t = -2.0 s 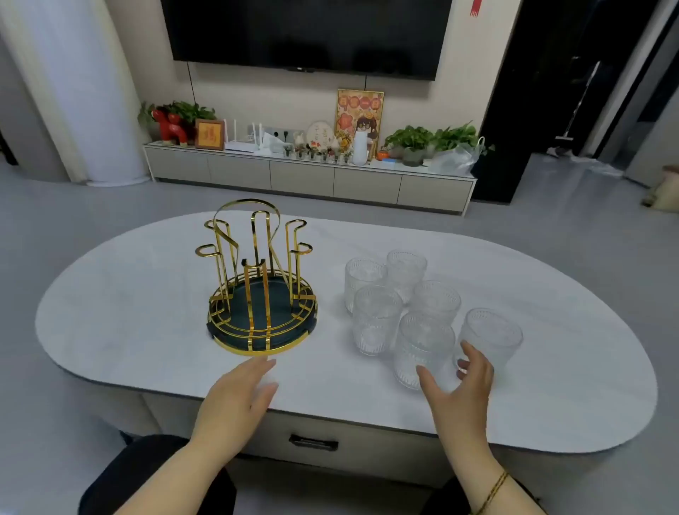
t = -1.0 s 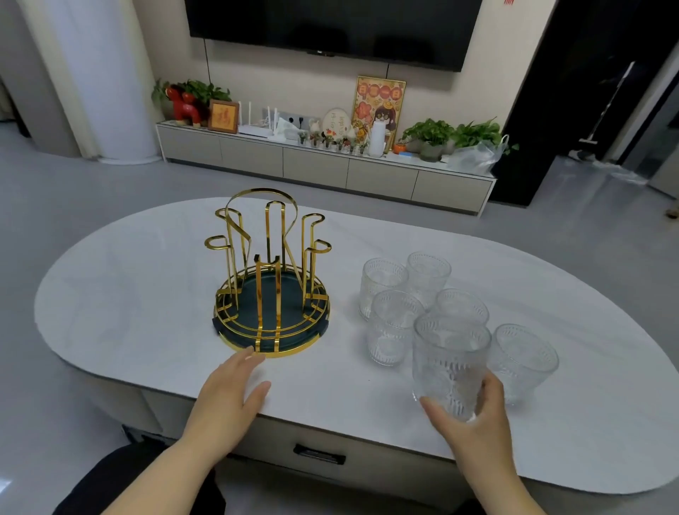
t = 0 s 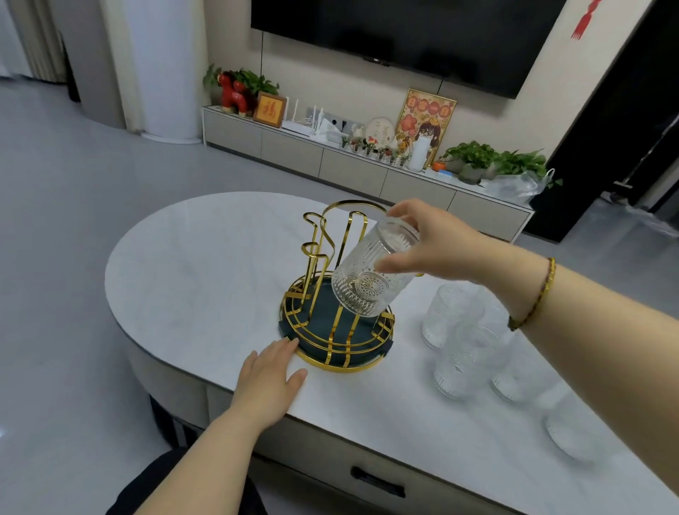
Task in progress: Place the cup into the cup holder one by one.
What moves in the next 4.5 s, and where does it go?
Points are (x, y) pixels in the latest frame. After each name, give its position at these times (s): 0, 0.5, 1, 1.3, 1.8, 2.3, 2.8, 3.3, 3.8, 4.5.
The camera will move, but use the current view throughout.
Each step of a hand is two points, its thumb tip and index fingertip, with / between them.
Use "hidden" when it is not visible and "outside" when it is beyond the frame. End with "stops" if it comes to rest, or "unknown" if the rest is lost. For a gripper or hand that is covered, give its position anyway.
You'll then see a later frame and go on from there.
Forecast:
clear ribbed glass cup: (376, 267) (358, 299) stops
clear ribbed glass cup: (466, 362) (466, 362) (466, 362) (466, 362) (466, 362) (466, 361) (469, 365) (468, 293) (415, 266) (406, 289)
left hand: (301, 360)/(295, 328) (303, 360)/(297, 328) (305, 359)/(298, 329) (315, 364)/(311, 345) (359, 394)/(363, 378) (361, 403)/(365, 383) (339, 389)/(344, 376) (316, 370)/(308, 345) (319, 360)/(306, 333) (313, 357)/(307, 331)
right hand: (369, 264)/(379, 209) (340, 275)/(344, 248) (348, 272)/(357, 236) (440, 301)/(432, 277) (473, 403)/(495, 381) (442, 379)/(483, 351) (446, 387)/(482, 361) (470, 300)/(497, 258) (410, 260)/(431, 228) (388, 277)/(405, 239)

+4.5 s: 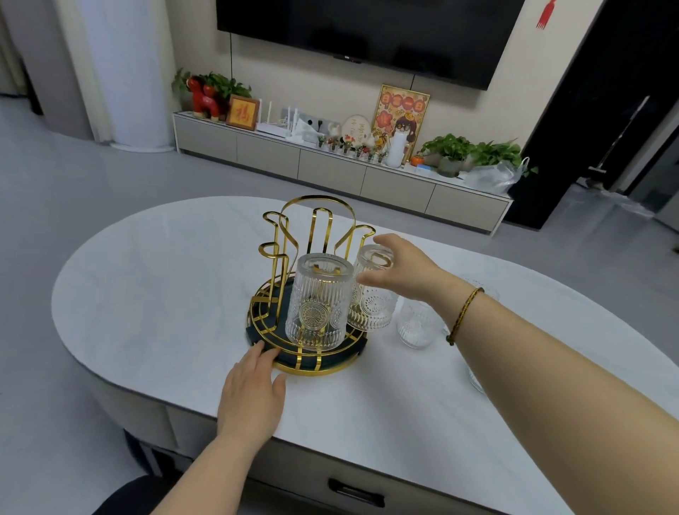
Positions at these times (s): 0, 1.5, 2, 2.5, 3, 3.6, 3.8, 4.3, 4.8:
gold wire cup holder with dark green base: (309, 301) (323, 304) (355, 319) (348, 318) (334, 317) (329, 319) (324, 320) (311, 321) (302, 311)
clear ribbed glass cup: (319, 301) (319, 301) (315, 305) (298, 299) (289, 271) (279, 242) stops
clear ribbed glass cup: (373, 287) (376, 288) (352, 337) (318, 326) (267, 310) (248, 305) stops
clear ribbed glass cup: (555, 413) (555, 413) (555, 413) (555, 413) (555, 413) (553, 403) (554, 405) (475, 352) (342, 294)
left hand: (280, 365)/(274, 338) (349, 201)/(341, 222) (409, 226)/(403, 230) (387, 229)/(372, 224) (365, 218)/(365, 196) (357, 218)/(363, 201) (355, 218)/(362, 201) (342, 218)/(353, 204) (337, 208)/(346, 196)
right hand: (353, 275)/(370, 235) (434, 416)/(436, 385) (432, 417)/(435, 389) (437, 411)/(438, 381) (539, 452)/(580, 441) (530, 421)/(585, 413) (537, 425)/(584, 413) (500, 405)/(517, 333) (356, 307)/(360, 228)

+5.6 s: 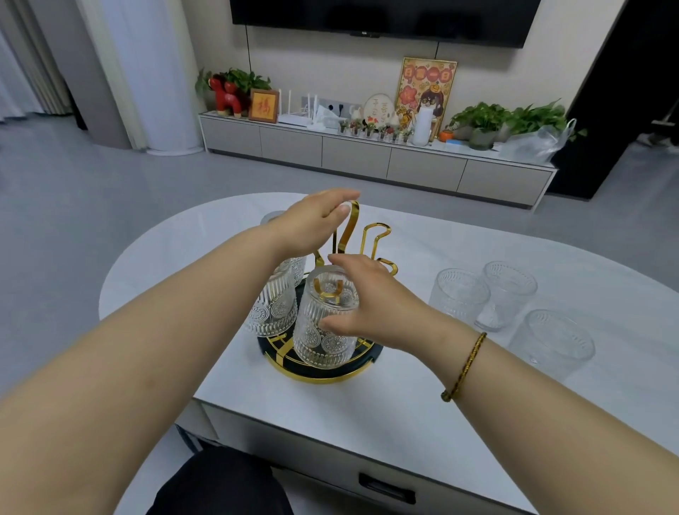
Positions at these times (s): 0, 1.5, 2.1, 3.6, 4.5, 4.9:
gold wire cup holder with dark green base: (321, 306) (339, 299) (334, 291) (322, 295) (339, 296) (341, 294)
clear ribbed glass cup: (272, 298) (267, 285) (264, 275) (256, 243) stops
clear ribbed glass cup: (326, 316) (323, 307) (308, 297) (294, 303) stops
clear ribbed glass cup: (550, 348) (545, 351) (506, 318) (363, 302) (355, 307) (355, 307)
left hand: (348, 204)/(357, 190) (359, 194)/(357, 195) (344, 194)/(349, 194) (333, 198)/(344, 192) (355, 187)/(356, 189) (354, 187)/(356, 187)
right hand: (315, 316)/(323, 245) (507, 367)/(557, 353) (500, 359)/(522, 307) (351, 298)/(355, 235) (431, 335)/(475, 310) (425, 322)/(472, 306)

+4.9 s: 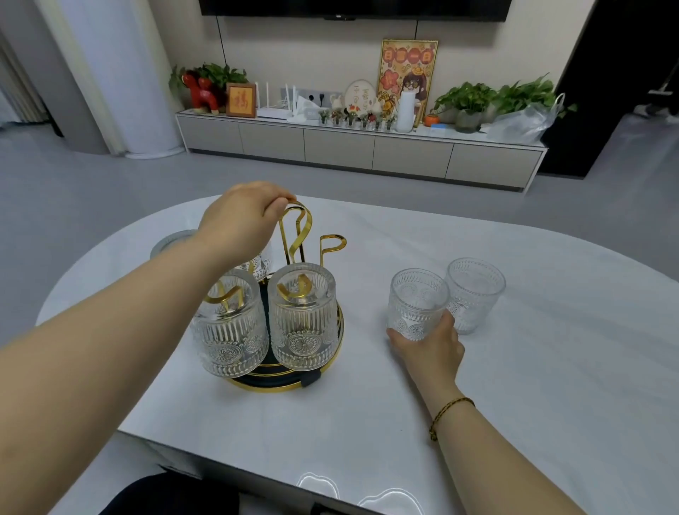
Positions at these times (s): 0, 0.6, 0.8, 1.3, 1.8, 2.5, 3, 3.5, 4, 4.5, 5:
gold wire cup holder with dark green base: (278, 310) (264, 315) (262, 315) (257, 316) (256, 317) (267, 314) (284, 314) (284, 312) (269, 310) (261, 313) (262, 313)
clear ribbed glass cup: (416, 305) (421, 268) (390, 247) (325, 260) (324, 277) (336, 290) stops
clear ribbed glass cup: (472, 294) (472, 294) (472, 294) (472, 294) (472, 294) (472, 294) (469, 298) (461, 292) (396, 205) (326, 196) (312, 228)
left hand: (282, 189)/(291, 188) (274, 196)/(286, 196) (273, 194)/(286, 194) (273, 196)/(286, 195) (275, 195)/(287, 194) (279, 195)/(293, 197) (295, 198)/(313, 201) (293, 198)/(313, 194) (248, 214)/(259, 199) stops
right hand: (386, 329)/(438, 308) (415, 302)/(444, 253) (389, 269)/(412, 204) (322, 280)/(315, 209) (303, 289)/(303, 216) (447, 321)/(478, 286) (441, 326)/(495, 305) (434, 314)/(470, 295) (395, 227)/(430, 181) (323, 198)/(340, 142) (316, 231)/(318, 180)

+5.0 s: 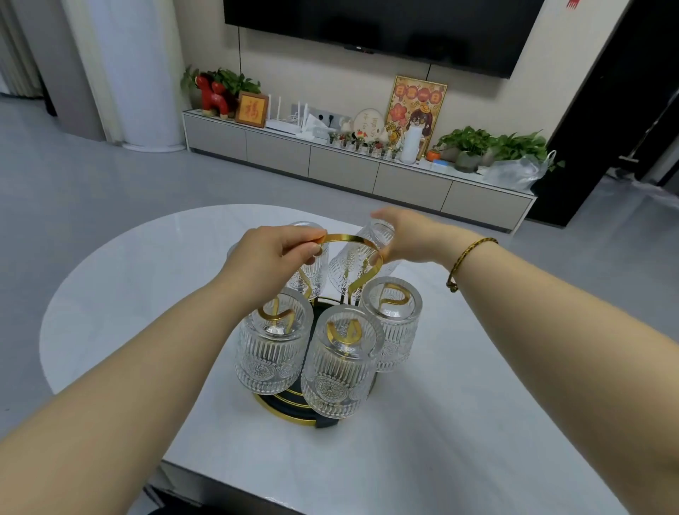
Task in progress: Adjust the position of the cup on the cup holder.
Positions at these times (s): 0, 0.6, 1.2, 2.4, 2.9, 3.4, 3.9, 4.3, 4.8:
gold wire cup holder with dark green base: (317, 340) (318, 338) (321, 343) (335, 357) (340, 357) (340, 358) (347, 361) (362, 359) (368, 341)
clear ribbed glass cup: (307, 270) (307, 270) (307, 270) (363, 290) (370, 280) (370, 280) (380, 285) (412, 284) (445, 318)
clear ribbed glass cup: (238, 256) (238, 256) hidden (299, 254) (311, 253) (311, 253) (349, 258) (378, 261) (413, 265)
clear ribbed glass cup: (274, 342) (274, 342) (274, 342) (258, 293) (262, 292) (266, 291) (270, 290) (305, 280) (343, 269)
clear ribbed glass cup: (342, 361) (342, 361) (342, 361) (305, 373) (306, 371) (306, 371) (311, 376) (312, 363) (331, 316)
clear ribbed glass cup: (388, 324) (388, 324) (388, 324) (376, 366) (386, 370) (385, 372) (389, 376) (381, 376) (330, 344)
clear ribbed glass cup: (361, 258) (364, 268) (368, 269) (408, 298) (420, 306) (420, 306) (421, 318) (426, 328) (393, 349)
left hand: (315, 243)/(326, 229) (316, 242)/(326, 229) (317, 245)/(327, 233) (390, 254)/(405, 267) (376, 248)/(371, 251) (376, 249)/(371, 248) (398, 254)/(352, 281) (391, 262)/(367, 266) (382, 245)/(374, 256)
right hand: (365, 262)/(367, 211) (381, 263)/(373, 221) (400, 303)/(406, 273) (334, 373)/(399, 285) (352, 374)/(404, 307) (350, 374)/(397, 304) (414, 370)/(438, 314) (457, 380)/(470, 332) (471, 363)/(479, 323)

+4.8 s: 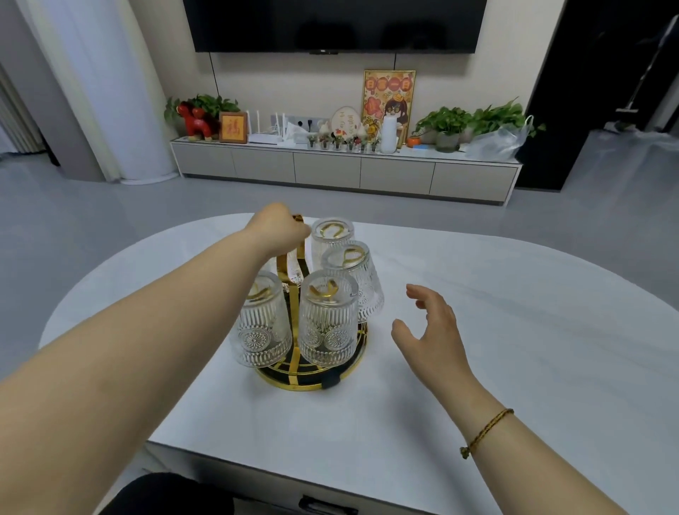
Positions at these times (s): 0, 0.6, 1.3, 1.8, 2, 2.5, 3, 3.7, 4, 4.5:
clear ribbed glass cup: (353, 280) (345, 296) (319, 303) (319, 303) (319, 303) (327, 298) stops
clear ribbed glass cup: (332, 240) (355, 256) stops
clear ribbed glass cup: (270, 252) (308, 239) stops
clear ribbed glass cup: (261, 294) (280, 256) (275, 252) stops
clear ribbed glass cup: (261, 319) (242, 294) (239, 285) stops
clear ribbed glass cup: (328, 317) (293, 322) (287, 316) (278, 312) stops
left hand: (304, 226)/(299, 237) (311, 216)/(306, 232) (312, 216)/(310, 225) (308, 216)/(309, 224) (309, 217)/(310, 222) (308, 216)/(311, 223) (308, 215)/(311, 220) (308, 216)/(309, 223) (312, 216)/(310, 220) (314, 211)/(307, 224)
right hand: (392, 319)/(399, 283) (352, 325)/(372, 287) (269, 318)/(281, 258) (267, 307)/(286, 237) (317, 314)/(351, 261) (317, 329)/(349, 286) (307, 310)/(351, 266) (310, 313)/(350, 269) (310, 316)/(353, 268) (309, 311)/(358, 260)

